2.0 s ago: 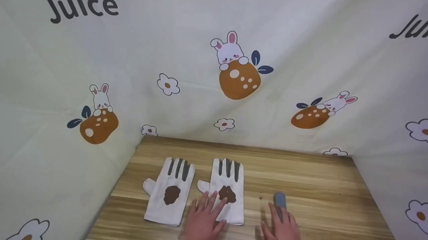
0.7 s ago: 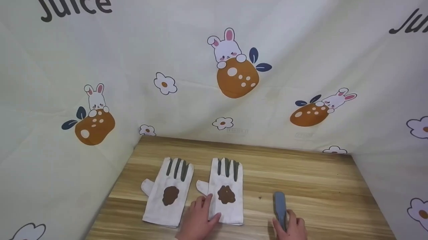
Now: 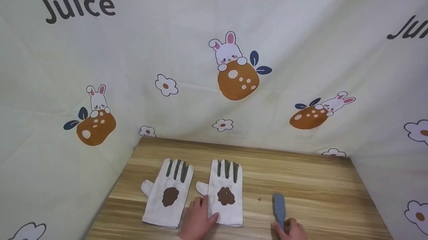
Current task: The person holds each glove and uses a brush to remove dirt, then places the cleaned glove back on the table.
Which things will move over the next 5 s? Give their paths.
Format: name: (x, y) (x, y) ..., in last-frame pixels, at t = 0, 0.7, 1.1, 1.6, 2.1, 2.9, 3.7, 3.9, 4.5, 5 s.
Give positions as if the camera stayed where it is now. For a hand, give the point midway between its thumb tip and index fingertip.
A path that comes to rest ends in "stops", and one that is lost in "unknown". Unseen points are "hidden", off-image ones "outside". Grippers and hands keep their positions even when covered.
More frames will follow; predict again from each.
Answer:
blue cleaning brush: (280, 212) (278, 213) (279, 213) (279, 212) (282, 211) (285, 209) (279, 209) (278, 209) (269, 210) (260, 212)
left hand: (210, 206) (208, 209) (209, 211) (209, 210) (210, 213) (210, 213) (209, 210) (210, 208) (211, 213) (213, 217)
right hand: (277, 226) (276, 234) (277, 233) (278, 231) (282, 227) (284, 224) (278, 221) (277, 222) (270, 223) (262, 225)

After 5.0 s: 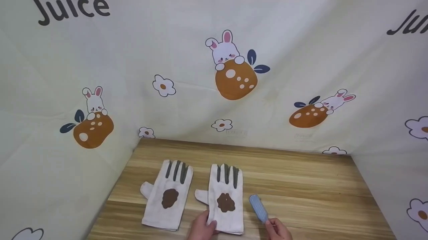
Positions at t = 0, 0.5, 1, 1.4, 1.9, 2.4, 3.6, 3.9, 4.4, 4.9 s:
white glove with brown stain: (226, 199) (227, 204) (227, 201) (227, 201) (228, 202) (228, 203) (231, 206) stops
blue cleaning brush: (261, 213) (258, 215) (257, 215) (256, 216) (256, 216) (256, 216) (254, 216) (251, 216) (246, 218) (239, 222)
left hand: (213, 218) (214, 222) (215, 211) (215, 208) (217, 210) (216, 208) (220, 213) (223, 214) stops
right hand: (263, 225) (259, 227) (259, 227) (257, 228) (258, 228) (258, 229) (255, 228) (254, 229) (249, 230) (243, 232)

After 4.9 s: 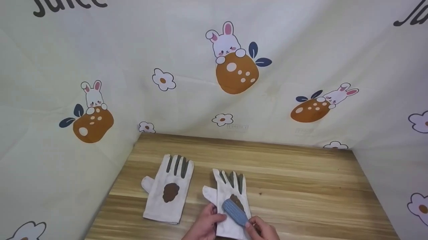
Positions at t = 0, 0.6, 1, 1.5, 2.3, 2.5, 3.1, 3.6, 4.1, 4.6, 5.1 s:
blue cleaning brush: (239, 216) (243, 214) (245, 212) (246, 212) (242, 214) (243, 213) (246, 211) (237, 216) (243, 212) (246, 210) (239, 214)

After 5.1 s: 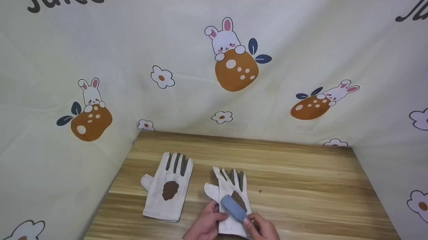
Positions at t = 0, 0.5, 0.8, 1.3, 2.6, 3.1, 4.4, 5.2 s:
blue cleaning brush: (239, 212) (242, 211) (245, 210) (249, 207) (244, 210) (246, 209) (247, 208) (247, 205)

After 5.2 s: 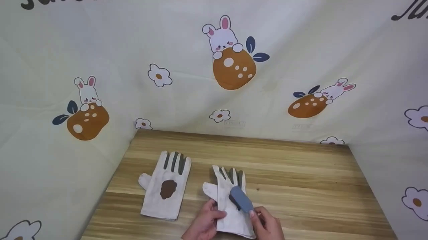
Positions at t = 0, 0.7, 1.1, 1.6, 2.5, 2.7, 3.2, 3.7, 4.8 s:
blue cleaning brush: (245, 203) (245, 205) (248, 203) (240, 207) (247, 204) (248, 204) (243, 204) (243, 205) (253, 201)

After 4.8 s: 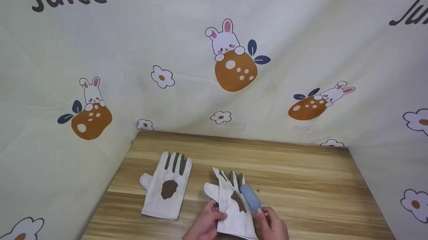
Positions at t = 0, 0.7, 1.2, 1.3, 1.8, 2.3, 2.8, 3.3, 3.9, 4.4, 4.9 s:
blue cleaning brush: (253, 202) (246, 206) (252, 205) (253, 203) (243, 207) (246, 207) (247, 207) (249, 207) (247, 209) (249, 210) (251, 209)
right hand: (255, 212) (249, 215) (254, 214) (254, 215) (245, 218) (248, 216) (250, 216) (251, 216) (250, 219) (251, 218) (253, 218)

